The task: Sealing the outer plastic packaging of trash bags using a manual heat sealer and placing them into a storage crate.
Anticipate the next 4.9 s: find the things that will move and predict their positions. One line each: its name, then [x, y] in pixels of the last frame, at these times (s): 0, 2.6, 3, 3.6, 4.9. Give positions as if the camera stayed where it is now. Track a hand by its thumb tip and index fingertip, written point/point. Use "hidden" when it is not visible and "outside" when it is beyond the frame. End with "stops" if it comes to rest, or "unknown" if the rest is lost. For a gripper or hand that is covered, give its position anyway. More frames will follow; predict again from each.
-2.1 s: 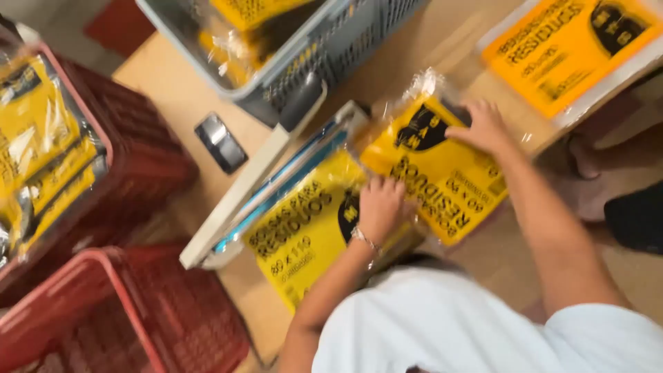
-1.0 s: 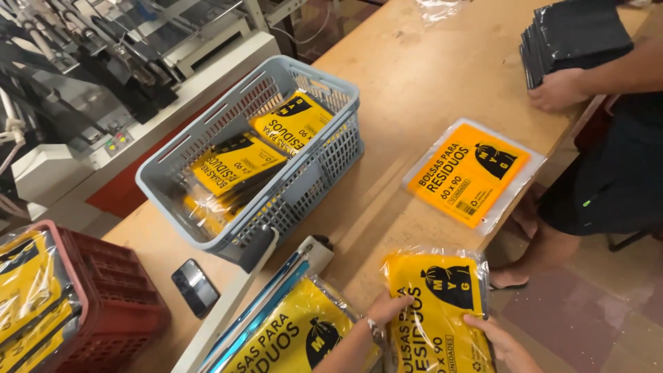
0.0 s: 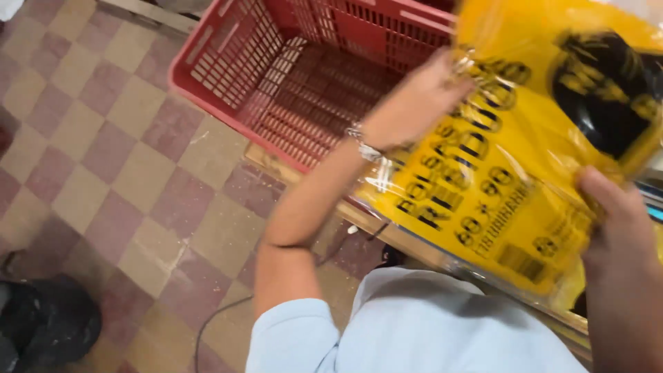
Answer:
stack of yellow trash bag packs: [518, 150] [340, 116] stops
yellow 60x90 trash bag pack: hidden outside outside outside [582, 227]
right hand: [578, 170]/[568, 154] outside outside [640, 293]/[630, 282] outside

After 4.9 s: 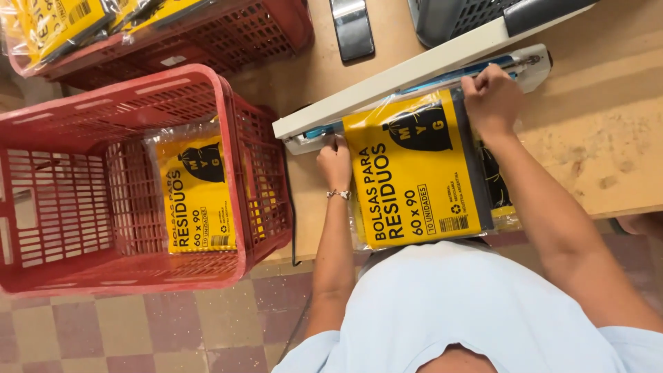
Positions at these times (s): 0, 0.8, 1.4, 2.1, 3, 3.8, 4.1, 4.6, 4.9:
yellow 60x90 trash bag pack: [414, 171] [413, 173] [415, 169] [414, 168] [443, 173] [584, 180] [593, 156] stops
white heat sealer arm with black handle: [430, 64] [418, 89] [419, 91] [421, 88] [445, 58] stops
left hand: [338, 137]/[347, 148] [339, 141]/[343, 158] [379, 156]/[372, 163] [392, 158]/[372, 164] [397, 165]/[381, 148] [486, 165]/[485, 167] [469, 193]/[472, 199] [390, 202]/[402, 206] [395, 191]/[406, 195]
right hand: [460, 81]/[471, 94] [395, 82]/[428, 77] [397, 86]/[425, 73] [397, 79]/[420, 65] [482, 162]/[497, 166] [625, 140]/[656, 135] outside outside outside

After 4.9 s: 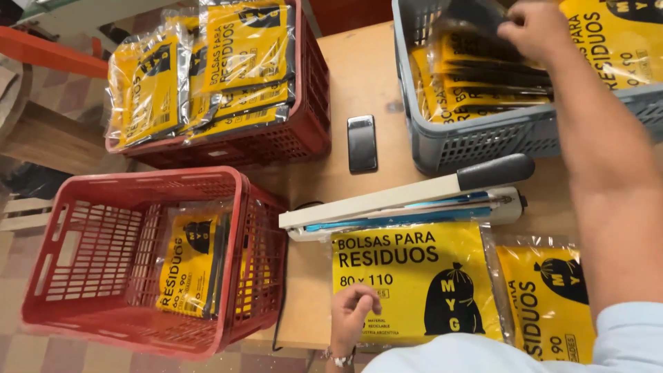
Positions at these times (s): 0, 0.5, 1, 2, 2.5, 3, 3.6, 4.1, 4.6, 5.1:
yellow 60x90 trash bag pack: [477, 21] [404, 247] [411, 282] [405, 274] [408, 274] [408, 276] [408, 275] [413, 277] [412, 291] [455, 309]
white heat sealer arm with black handle: [407, 193] [407, 193] [407, 193] [420, 191] [415, 201] [419, 202] [417, 204] [414, 195] stops
left hand: [370, 295]/[379, 301] [314, 248]/[370, 237] [364, 242]/[365, 243] [344, 224]/[347, 239] [344, 233]/[344, 245] [343, 247]/[347, 256] [376, 252]/[363, 259] [371, 252]/[369, 245] [358, 259]/[358, 253] [382, 251]/[381, 251]
right hand: [501, 31]/[512, 25] [448, 290]/[447, 285] [444, 250]/[459, 240] [386, 182]/[414, 177] [389, 196]/[414, 196] [390, 194]/[411, 195] [391, 198]/[413, 191] [414, 187]/[408, 182] [438, 284]/[453, 293] [474, 296]/[486, 302]

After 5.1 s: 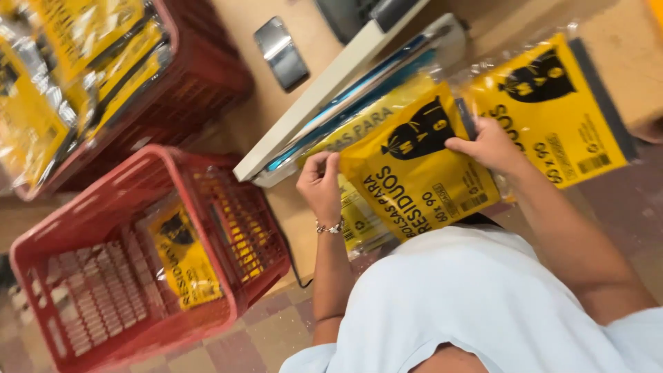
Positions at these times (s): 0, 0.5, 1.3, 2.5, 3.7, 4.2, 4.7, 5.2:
yellow 60x90 trash bag pack: [420, 166] [538, 119] [528, 97] stops
yellow 60x90 trash bag pack: hidden hidden outside [367, 149] [387, 161] stops
white heat sealer arm with black handle: [334, 85] [334, 85] [334, 85] [334, 85] [334, 85] [359, 73] [359, 88] [365, 85]
left hand: [336, 151]/[335, 152] [366, 151]/[368, 150] [354, 183]/[354, 180] [274, 171]/[306, 144] [310, 154]/[317, 158] [303, 156]/[314, 172] [302, 156]/[310, 175] [309, 154]/[316, 169]
right hand: [442, 148]/[455, 148] [565, 93]/[570, 89] outside [396, 193]/[397, 193] [411, 80]/[415, 84] [322, 83]/[356, 61] [334, 91]/[370, 78] [334, 91]/[364, 74]

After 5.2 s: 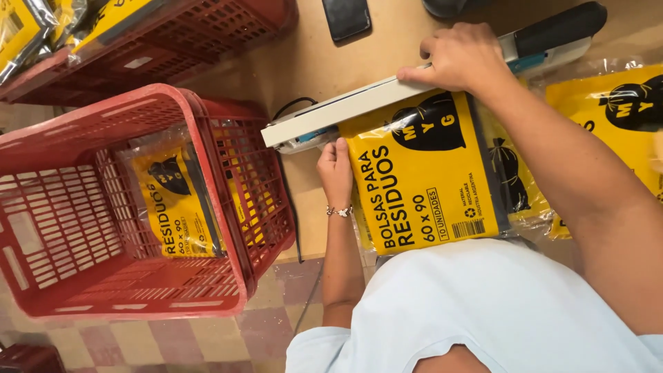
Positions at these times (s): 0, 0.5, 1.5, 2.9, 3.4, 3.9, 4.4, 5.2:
yellow 60x90 trash bag pack: [423, 171] [422, 171] [427, 185] [619, 162] stops
yellow 60x90 trash bag pack: hidden hidden hidden outside outside outside [459, 173] [428, 177]
left hand: [341, 140]/[344, 159] [368, 149]/[359, 155] [372, 177]/[357, 156] [413, 202]/[414, 202] [390, 198]/[391, 197] [397, 205]/[398, 203] [335, 191]/[377, 140] [358, 149]/[355, 151]
right hand: [395, 76]/[432, 61] [393, 74]/[431, 61] [470, 162]/[500, 107] outside outside outside [473, 237]/[483, 230] [463, 96]/[472, 85]

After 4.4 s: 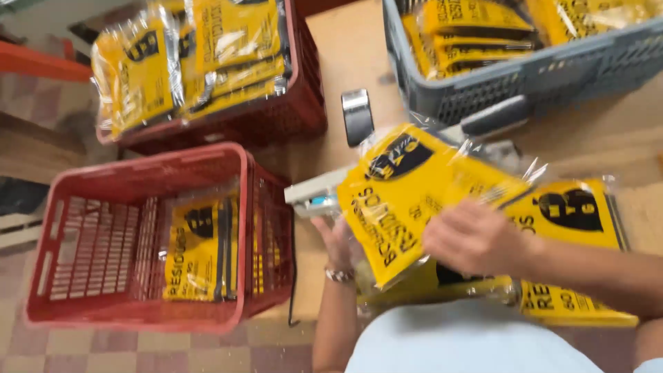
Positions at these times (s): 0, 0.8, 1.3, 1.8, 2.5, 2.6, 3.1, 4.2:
yellow 60x90 trash bag pack: [420, 202] [413, 244] [406, 235] [407, 237] [407, 234] [407, 233] [406, 237] [455, 248]
white heat sealer arm with black handle: [409, 150] [409, 150] [409, 150] [417, 156] [411, 168] [411, 169] [411, 172] [411, 149]
left hand: [334, 217]/[370, 191] [358, 214]/[356, 217] [344, 202]/[347, 207] [338, 199]/[345, 210] [361, 210]/[355, 224] [364, 211]/[358, 224] [374, 211]/[364, 218] [386, 209]/[389, 208]
right hand: [424, 235]/[434, 237] [439, 183]/[446, 178] [437, 169]/[448, 175] [386, 150]/[418, 150] [389, 163]/[424, 165] [388, 164]/[423, 165] [390, 162]/[420, 162] [482, 255]/[484, 249]

